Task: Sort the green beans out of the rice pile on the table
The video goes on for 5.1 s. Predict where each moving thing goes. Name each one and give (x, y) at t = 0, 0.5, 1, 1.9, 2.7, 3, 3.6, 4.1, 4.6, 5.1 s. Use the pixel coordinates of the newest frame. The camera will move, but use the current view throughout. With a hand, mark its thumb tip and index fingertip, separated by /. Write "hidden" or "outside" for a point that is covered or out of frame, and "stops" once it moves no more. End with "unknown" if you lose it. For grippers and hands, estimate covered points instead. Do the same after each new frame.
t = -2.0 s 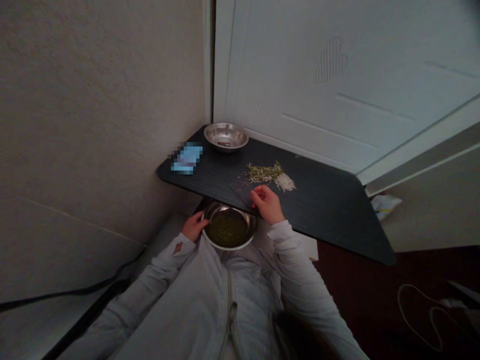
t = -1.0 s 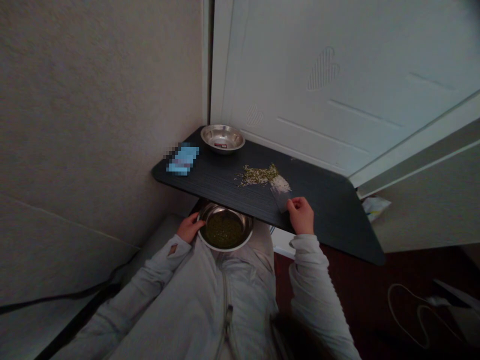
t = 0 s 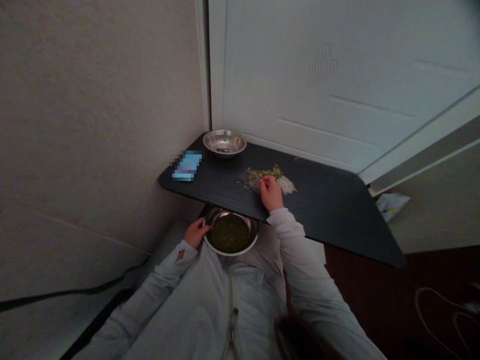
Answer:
clear plastic scraper: (253, 180) (243, 188) (249, 183) (242, 190) (240, 194) (240, 197) (245, 191) (250, 191) stops
right hand: (261, 182)/(261, 181) (254, 187)/(254, 188) (259, 184)/(259, 184) (255, 188)/(254, 189) (253, 193)/(252, 194) (252, 196)/(251, 196) (259, 190)/(258, 191) (264, 188)/(262, 189) stops

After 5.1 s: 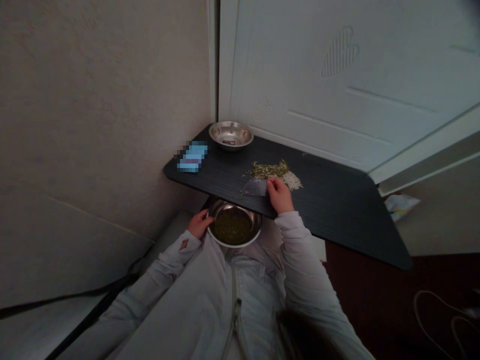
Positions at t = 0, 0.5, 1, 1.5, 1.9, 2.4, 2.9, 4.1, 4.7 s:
clear plastic scraper: (255, 188) (255, 188) (253, 188) (251, 185) (247, 192) (242, 197) (240, 195) (253, 180) (250, 178)
right hand: (269, 183)/(266, 184) (268, 183)/(266, 185) (266, 184)/(264, 186) (265, 184)/(263, 186) (259, 189)/(257, 190) (254, 195)/(254, 197) (253, 195)/(255, 197) (263, 181)/(262, 180) (259, 182)/(257, 181)

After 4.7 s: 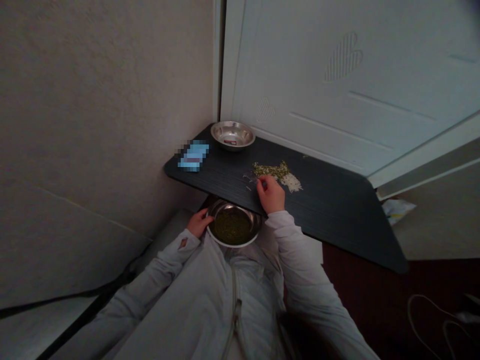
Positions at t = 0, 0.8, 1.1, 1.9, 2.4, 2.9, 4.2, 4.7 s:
clear plastic scraper: (251, 179) (245, 185) (242, 190) (233, 190) (265, 197) (293, 194) (250, 180) (251, 182)
right hand: (260, 183)/(258, 181) (255, 189)/(251, 185) (254, 194)/(249, 190) (244, 194)/(243, 194) (274, 198)/(275, 199) (300, 199)/(302, 200) (258, 185)/(255, 183) (264, 185)/(262, 182)

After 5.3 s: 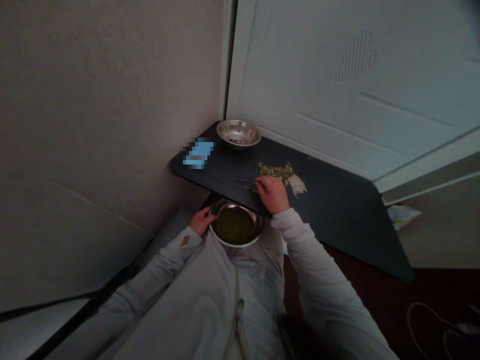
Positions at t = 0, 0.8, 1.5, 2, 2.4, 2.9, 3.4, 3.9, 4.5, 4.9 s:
clear plastic scraper: (251, 185) (252, 188) (250, 192) (250, 192) (250, 191) (273, 192) (272, 193) (270, 193) stops
right hand: (258, 184)/(255, 182) (264, 190)/(261, 187) (261, 197)/(258, 194) (258, 199)/(255, 196) (262, 199)/(258, 195) (285, 194)/(282, 192) (283, 195)/(280, 192) (282, 196)/(278, 194) stops

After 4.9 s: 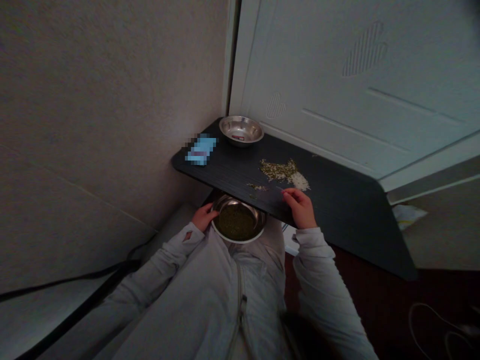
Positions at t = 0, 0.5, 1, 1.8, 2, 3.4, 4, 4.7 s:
clear plastic scraper: (271, 193) (273, 191) (268, 194) (265, 193) (265, 193) (260, 193) (258, 196) (288, 187)
right hand: (285, 195)/(282, 194) (285, 194)/(282, 193) (281, 196)/(277, 195) (279, 197)/(276, 194) (279, 197)/(275, 194) (273, 195)/(270, 191) (272, 197)/(267, 194) (302, 189)/(298, 187)

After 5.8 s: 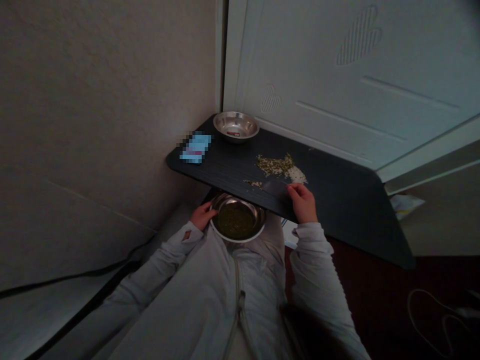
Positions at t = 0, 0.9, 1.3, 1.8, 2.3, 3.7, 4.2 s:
clear plastic scraper: (276, 187) (273, 195) (268, 199) (279, 183) (272, 188) (276, 196) (276, 194)
steel bowl of green beans: (239, 217) (242, 227) stops
right hand: (290, 188)/(287, 189) (285, 193)/(284, 195) (279, 197)/(278, 199) (293, 186)/(289, 187) (286, 190)/(283, 189) (290, 194)/(286, 195) (289, 194)/(286, 194)

